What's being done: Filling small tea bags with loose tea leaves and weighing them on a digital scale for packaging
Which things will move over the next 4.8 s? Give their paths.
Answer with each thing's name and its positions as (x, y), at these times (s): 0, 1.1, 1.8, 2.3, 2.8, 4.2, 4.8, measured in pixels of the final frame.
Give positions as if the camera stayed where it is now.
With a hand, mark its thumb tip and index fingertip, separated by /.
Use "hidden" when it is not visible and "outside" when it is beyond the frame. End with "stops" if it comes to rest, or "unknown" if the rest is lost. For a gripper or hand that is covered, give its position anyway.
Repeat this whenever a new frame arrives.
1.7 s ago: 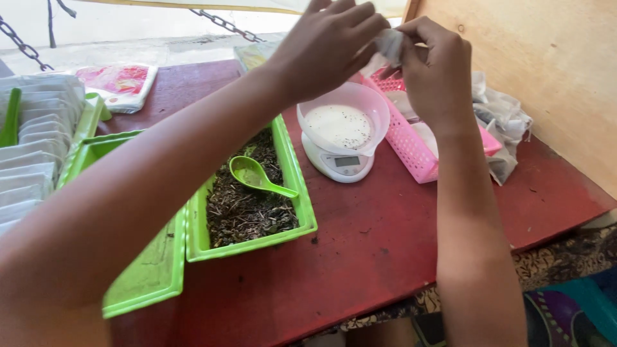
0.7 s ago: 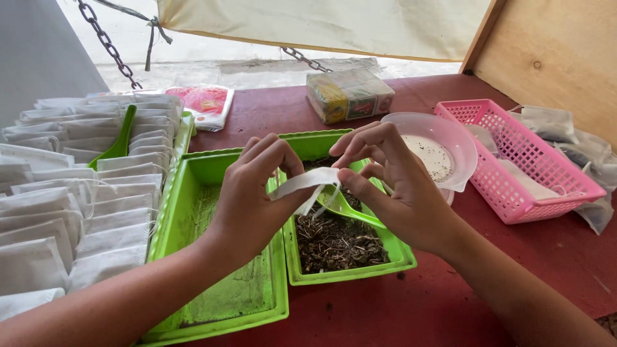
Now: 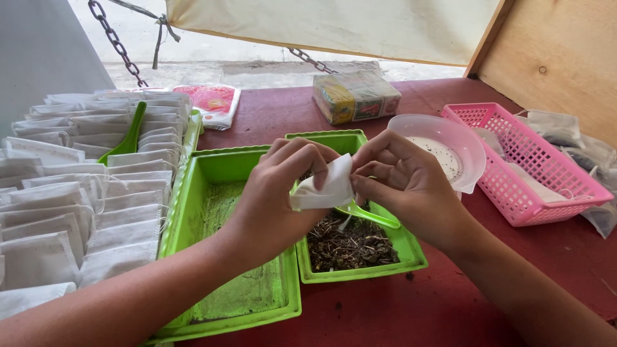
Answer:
white drawstring tea bag: (326, 187) (322, 174) (326, 181) (314, 172) (316, 174) (306, 166) (304, 167)
green plastic soup spoon: (361, 212) (361, 212) (361, 212) (361, 212) (361, 212) (345, 200) (344, 149)
left hand: (333, 197)/(316, 189) (345, 190)/(339, 153) (324, 213)/(332, 142) (319, 194)/(316, 150) (310, 203)/(320, 150) (307, 189)/(307, 144) (301, 187)/(310, 155)
right hand: (351, 182)/(361, 168) (360, 175)/(348, 162) (353, 182)/(346, 176) (354, 203)/(371, 207) (356, 180)/(352, 169) (357, 218)/(377, 215) (375, 164)/(354, 133)

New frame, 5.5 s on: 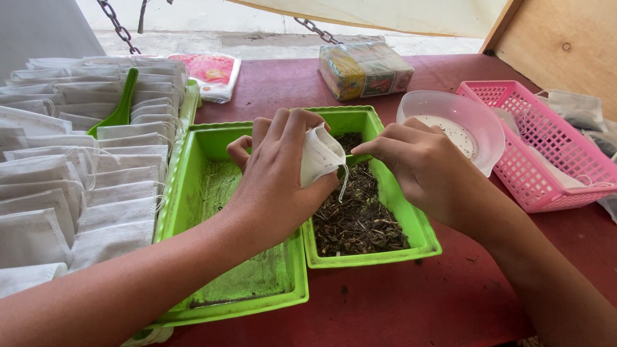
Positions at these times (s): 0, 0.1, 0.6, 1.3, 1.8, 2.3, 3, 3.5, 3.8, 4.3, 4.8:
white drawstring tea bag: (319, 156) (319, 155) (314, 144) (313, 144) (314, 144) stops
green plastic soup spoon: (355, 159) (356, 164) (340, 165) (346, 187) (355, 196) (362, 211) (377, 182) (381, 187) (387, 192) (375, 211) (359, 205)
left hand: (332, 179)/(322, 133) (328, 179)/(320, 132) (324, 167)/(316, 115) (320, 167)/(317, 116) (322, 167)/(316, 120) stops
right hand: (386, 161)/(354, 153) (387, 156)/(352, 162) (381, 158)/(348, 161) (382, 170)/(361, 171) (382, 174)/(361, 180) (375, 198)/(365, 197) (403, 176)/(390, 175) (407, 173)/(388, 169) (390, 162)/(385, 164) (363, 206)/(386, 195) (359, 194)/(372, 189)

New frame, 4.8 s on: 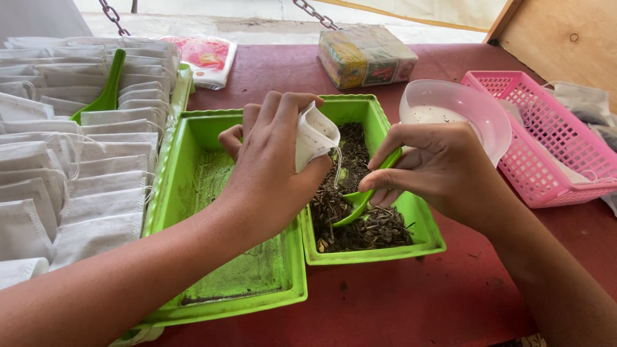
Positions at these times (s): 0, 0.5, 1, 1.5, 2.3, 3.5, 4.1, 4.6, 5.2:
white drawstring tea bag: (314, 137) (314, 138) (313, 138) (318, 146) (316, 138) (330, 163) (317, 150) (308, 132) (311, 141)
green plastic soup spoon: (361, 198) (358, 180) (361, 184) (390, 158) (431, 138) (377, 135) (353, 129) (376, 126) (347, 198)
left hand: (324, 160)/(318, 109) (323, 160)/(316, 114) (324, 159)/(317, 114) (325, 167)/(329, 125) (312, 162)/(323, 111) (351, 180)/(335, 159) (348, 164)/(336, 146) (316, 125)/(332, 138) (308, 127)/(345, 155)
right hand: (361, 186)/(375, 181) (363, 162)/(370, 165) (364, 154)/(368, 157) (410, 106)/(419, 92) (468, 65)/(477, 70) (395, 133)/(432, 112) (376, 149)/(426, 160) (403, 131)/(427, 149) (359, 197)/(363, 175)

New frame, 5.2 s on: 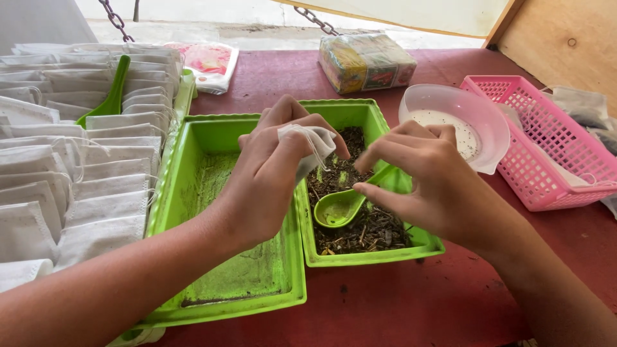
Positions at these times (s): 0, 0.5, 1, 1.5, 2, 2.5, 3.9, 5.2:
white drawstring tea bag: (310, 147) (353, 162) (378, 125) (366, 113) (367, 114) (367, 111) (372, 127) (372, 109)
left hand: (307, 132)/(344, 160) (340, 144)/(360, 113) (357, 172)/(353, 162) (354, 163)/(344, 145) (363, 160)/(348, 130) (360, 160)/(360, 139) (359, 148)/(358, 132) (352, 149)/(352, 132)
right hand: (359, 201)/(362, 179) (352, 183)/(369, 172) (372, 165)/(372, 106) (372, 163)/(369, 121) (380, 153)/(380, 152) (388, 142)/(403, 143) (393, 142)/(400, 138) (382, 150)/(390, 141)

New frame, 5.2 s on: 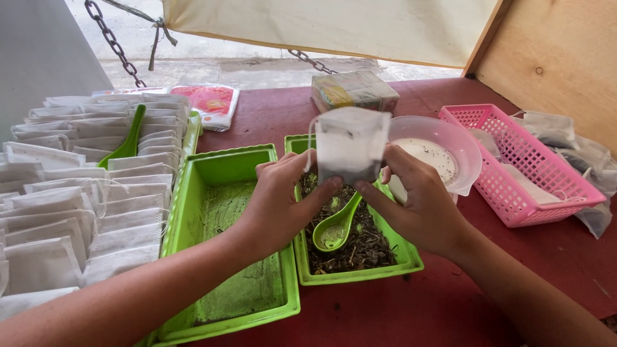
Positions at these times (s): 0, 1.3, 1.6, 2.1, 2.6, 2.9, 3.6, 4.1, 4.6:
white drawstring tea bag: (350, 147) (350, 164) (350, 168) (344, 171) (349, 164) (352, 160) (350, 149) (350, 155) (383, 146)
left hand: (335, 181)/(334, 167) (341, 186)/(342, 152) (340, 181)/(341, 152) (333, 176)/(333, 152) (343, 192)/(330, 159) (340, 185)/(334, 154) (340, 190)/(327, 170) (338, 189)/(332, 172) (375, 171)/(375, 139)
right hand: (360, 181)/(367, 173) (363, 175)/(367, 175) (368, 177)/(370, 176) (359, 188)/(349, 172) (375, 175)/(367, 165) (369, 164)/(361, 166) (365, 182)/(370, 180) (356, 181)/(366, 176) (398, 154)/(398, 148)

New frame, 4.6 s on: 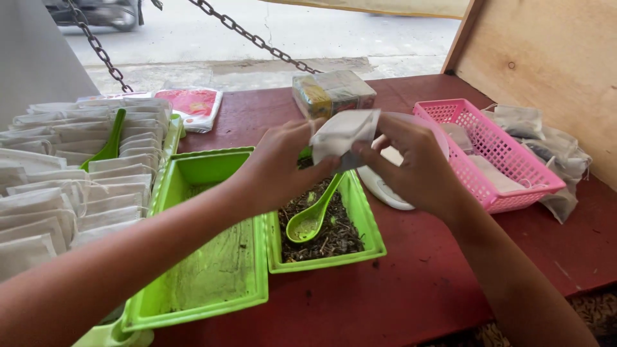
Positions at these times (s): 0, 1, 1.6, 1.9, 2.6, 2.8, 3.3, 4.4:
white drawstring tea bag: (343, 139) (393, 144) stops
left hand: (336, 163)/(337, 133) (376, 112)/(375, 103) (382, 120)/(381, 125) (386, 125)/(374, 136) (389, 125)/(378, 139) (388, 123)/(380, 139) (386, 123)/(379, 137) (382, 126)/(369, 140)
right hand: (355, 146)/(356, 140) (436, 120)/(434, 92) (435, 122)/(434, 122) (426, 130)/(425, 130) (419, 132)/(420, 127) (421, 126)/(422, 124) (415, 132)/(416, 131) (414, 132)/(413, 133)

